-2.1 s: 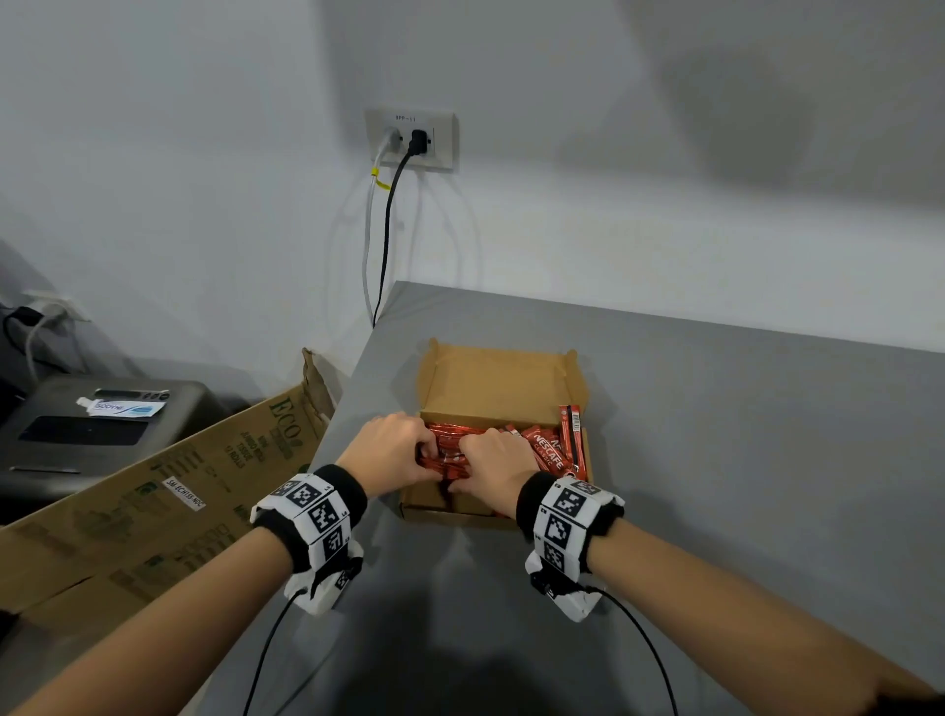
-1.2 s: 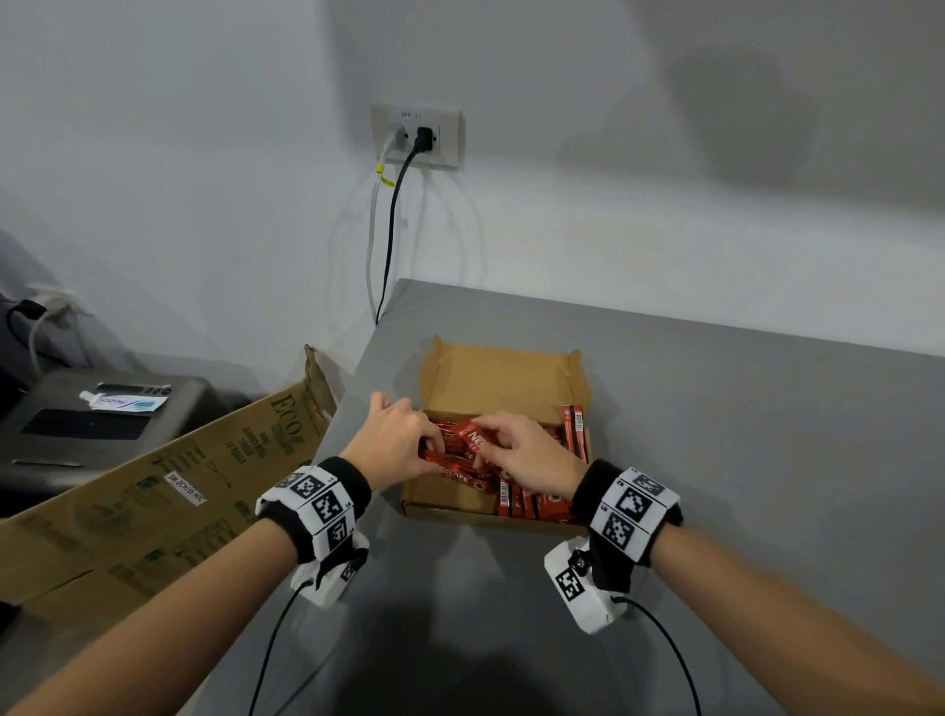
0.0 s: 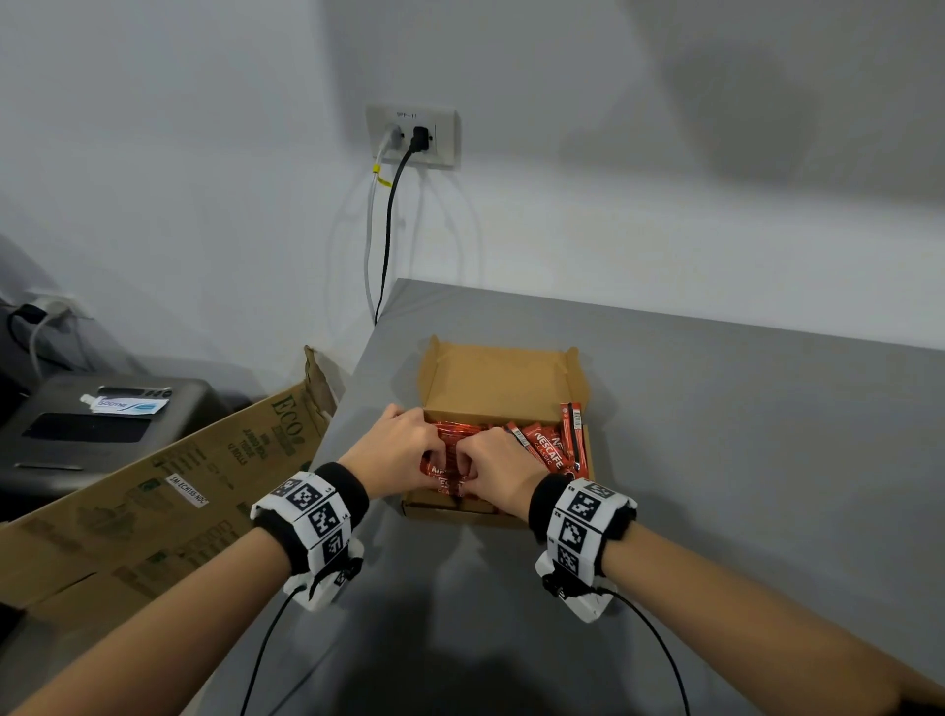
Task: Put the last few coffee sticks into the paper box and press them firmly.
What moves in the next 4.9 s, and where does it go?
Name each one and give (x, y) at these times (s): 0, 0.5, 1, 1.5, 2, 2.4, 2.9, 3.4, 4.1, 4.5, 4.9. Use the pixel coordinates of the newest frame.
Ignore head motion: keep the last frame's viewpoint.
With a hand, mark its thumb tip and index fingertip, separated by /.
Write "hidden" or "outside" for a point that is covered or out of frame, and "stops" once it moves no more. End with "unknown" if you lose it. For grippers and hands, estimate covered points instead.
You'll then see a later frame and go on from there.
red Nescafe coffee stick: hidden hidden (509, 453) (491, 439) (471, 433) (451, 470) (455, 479) hidden hidden hidden hidden
red Nescafe coffee stick: hidden hidden hidden hidden hidden hidden hidden hidden (511, 454) (497, 435) (480, 444)
left hand: (456, 476)/(444, 464) (455, 481)/(448, 451) (463, 471)/(460, 448) (458, 471)/(450, 450) (456, 474)/(453, 451) (433, 463)/(440, 444) (445, 468)/(446, 455) (448, 474)/(442, 468) (452, 471)/(443, 459) stops
right hand: (460, 482)/(463, 471) (476, 472)/(482, 474) (492, 468)/(517, 457) (514, 436)/(516, 435) (480, 453)/(501, 451) (476, 475)/(481, 475) (479, 479)/(480, 469) (479, 479)/(480, 476) (499, 466)/(526, 463) (499, 430)/(504, 441) (487, 463)/(483, 434)

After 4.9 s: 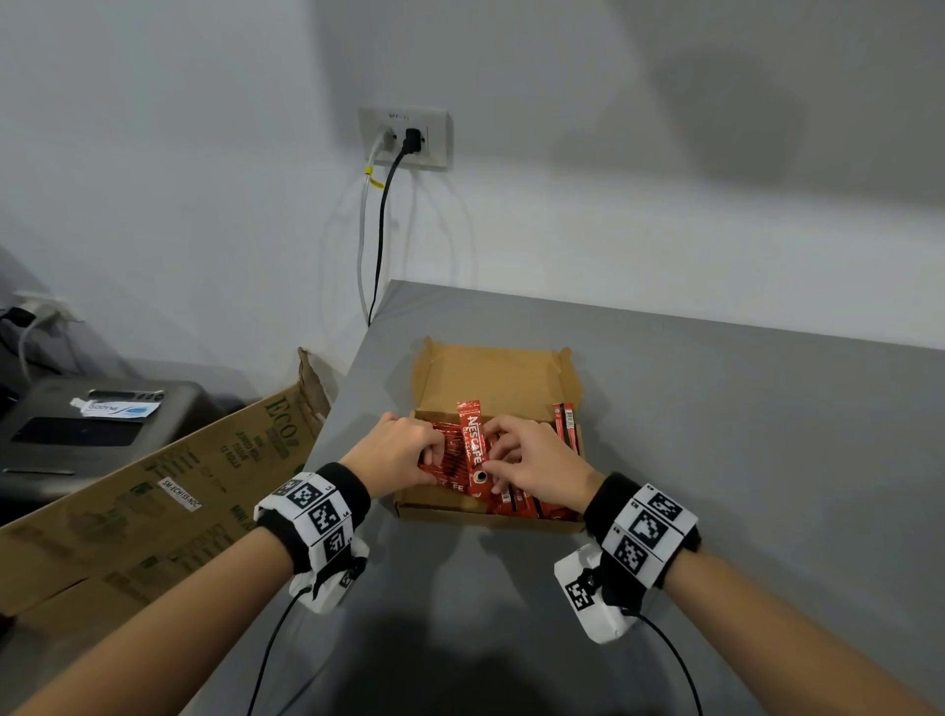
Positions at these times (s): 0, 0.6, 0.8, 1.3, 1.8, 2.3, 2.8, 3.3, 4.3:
red Nescafe coffee stick: (474, 444) (440, 497) (439, 498) hidden hidden hidden hidden hidden hidden
red Nescafe coffee stick: hidden hidden hidden hidden hidden hidden (502, 472) (503, 460) (501, 435)
left hand: (446, 472)/(438, 460) (437, 471)/(435, 460) (433, 471)/(432, 460) (445, 480)/(437, 461) (442, 478)/(435, 461) (441, 475)/(437, 461) (457, 488)/(448, 467) stops
right hand: (481, 463)/(476, 434) (463, 495)/(451, 494) (469, 485)/(460, 484) (468, 484)/(459, 483) (481, 480)/(471, 470) (483, 479)/(475, 475) (535, 422)/(550, 429) (494, 467)/(516, 459) (510, 445)/(501, 429)

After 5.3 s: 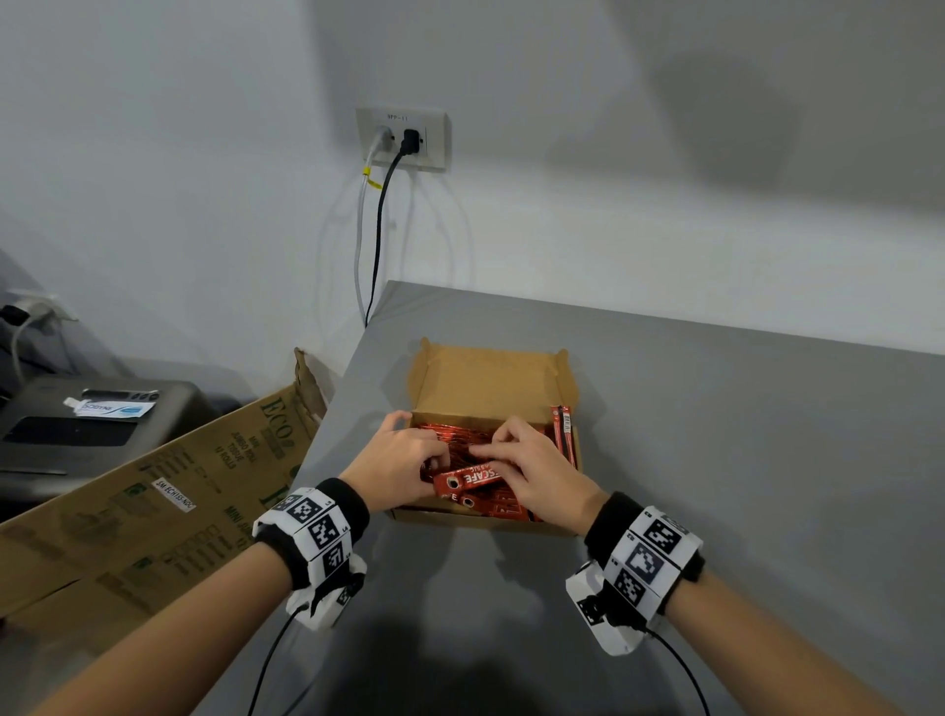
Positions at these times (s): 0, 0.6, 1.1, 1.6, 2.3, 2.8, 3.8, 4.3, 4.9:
red Nescafe coffee stick: (470, 478) (481, 465) (462, 481) (452, 498) (460, 494) hidden hidden hidden hidden
red Nescafe coffee stick: hidden hidden hidden hidden hidden hidden (506, 432) (432, 466) hidden
left hand: (451, 479)/(445, 463) (453, 486)/(445, 466) (447, 478)/(449, 458) (435, 473)/(436, 474) (460, 491)/(450, 476) (464, 491)/(464, 475) (438, 480)/(443, 481) (430, 480)/(422, 474) (441, 489)/(435, 490)
right hand: (486, 459)/(465, 440) (505, 478)/(501, 469) (456, 475)/(437, 448) (457, 496)/(462, 489) (484, 494)/(486, 493) (489, 496)/(485, 498) (498, 441)/(507, 438) (455, 480)/(450, 472) (542, 419)/(548, 426)

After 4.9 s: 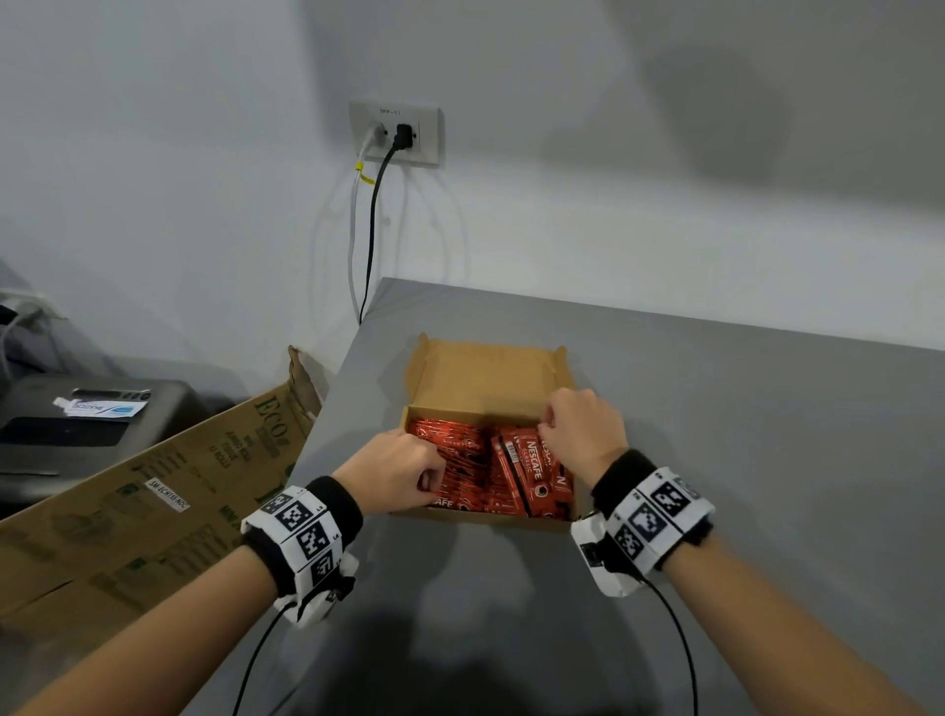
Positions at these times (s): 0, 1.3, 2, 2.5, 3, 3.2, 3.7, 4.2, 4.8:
red Nescafe coffee stick: hidden (501, 457) (497, 465) (476, 455) (460, 466) (442, 480) (419, 502) hidden hidden
red Nescafe coffee stick: (533, 471) (533, 471) (533, 471) (533, 471) (533, 471) (533, 471) (533, 471) (527, 464) (473, 458)
left hand: (437, 486)/(431, 488) (424, 500)/(416, 487) (419, 490)/(422, 494) (423, 487)/(424, 492) (429, 491)/(424, 493) (437, 493)/(420, 475) (419, 491)/(424, 486) (428, 506)/(430, 499) (432, 501)/(425, 487)
right hand: (538, 416)/(544, 422) (440, 486)/(440, 475) (491, 470)/(513, 462) (481, 465)/(494, 468) (479, 479)/(460, 431) (455, 501)/(455, 486) (452, 498)/(442, 500) (525, 427)/(528, 436) (458, 463)/(468, 462)

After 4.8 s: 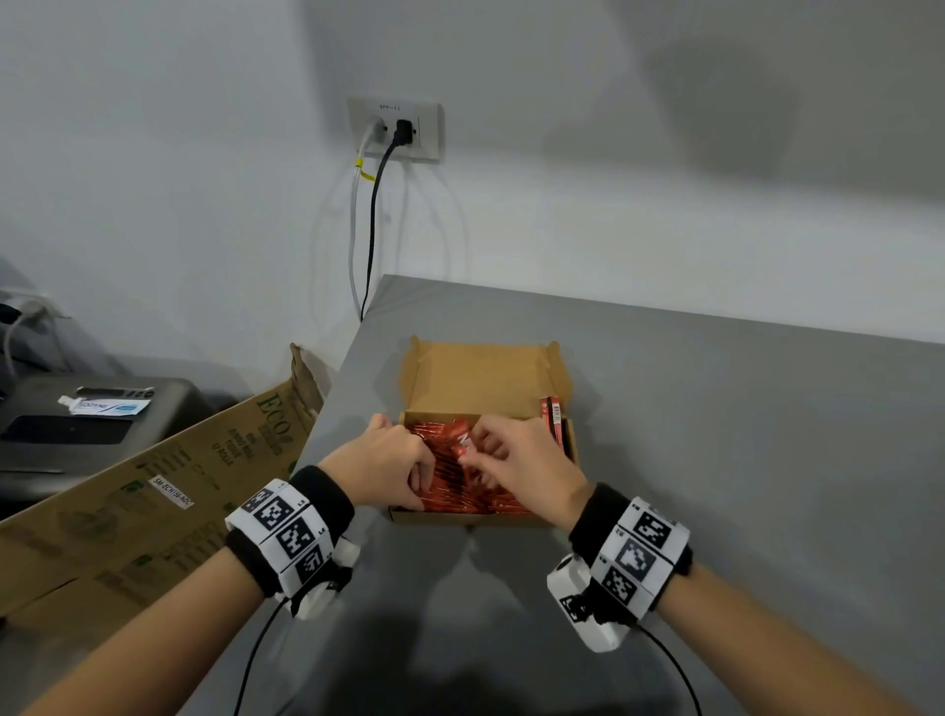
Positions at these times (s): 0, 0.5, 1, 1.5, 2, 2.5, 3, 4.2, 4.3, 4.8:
red Nescafe coffee stick: (471, 452) (422, 475) (431, 500) hidden hidden hidden hidden hidden hidden hidden
red Nescafe coffee stick: (557, 422) (557, 422) (557, 422) (557, 422) (557, 422) (558, 435) (558, 408) (427, 479) (431, 493) (429, 500)
left hand: (434, 497)/(427, 483) (444, 492)/(421, 480) (428, 500)/(425, 487) (430, 510)/(435, 511) (433, 511)/(435, 517) (431, 517)/(425, 513) (431, 493)/(428, 487) (437, 499)/(430, 477) (439, 501)/(426, 486) (437, 502)/(435, 483)
right hand: (459, 459)/(469, 458) (433, 474)/(430, 469) (450, 496)/(445, 492) (458, 500)/(455, 501) (471, 501)/(463, 509) (538, 430)/(565, 429) (550, 413)/(557, 431) (442, 483)/(442, 485) (443, 496)/(443, 495) (451, 495)/(448, 498)

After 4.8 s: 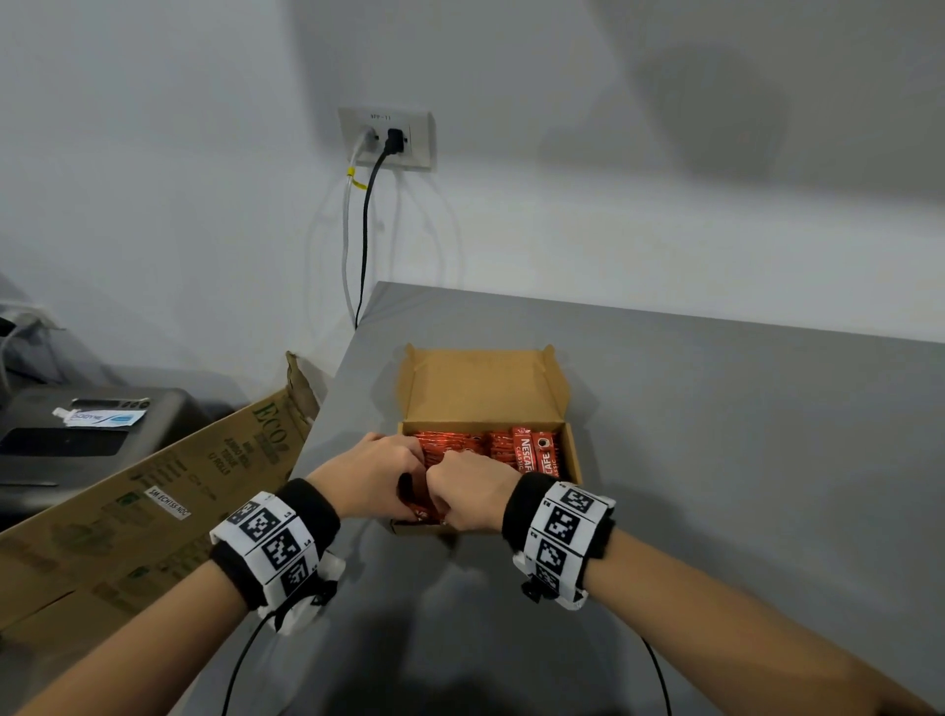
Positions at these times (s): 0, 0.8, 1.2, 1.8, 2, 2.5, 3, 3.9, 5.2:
red Nescafe coffee stick: (524, 453) (524, 453) (524, 453) (524, 453) (526, 458) (529, 469) (520, 448) (507, 521) (536, 525)
left hand: (432, 509)/(430, 490) (425, 506)/(412, 504) (431, 497)/(418, 491) (437, 509)/(422, 491) (441, 503)/(431, 487) (445, 502)/(435, 504) (441, 504)/(444, 494) (462, 506)/(464, 518) (512, 510)/(507, 519)
right hand: (447, 502)/(444, 504) (464, 496)/(461, 501) (469, 497)/(461, 495) (465, 492)/(460, 491) (481, 459)/(496, 463) (516, 460)/(540, 464) (522, 456)/(530, 451) (530, 519)/(534, 521) (571, 525)/(568, 518)

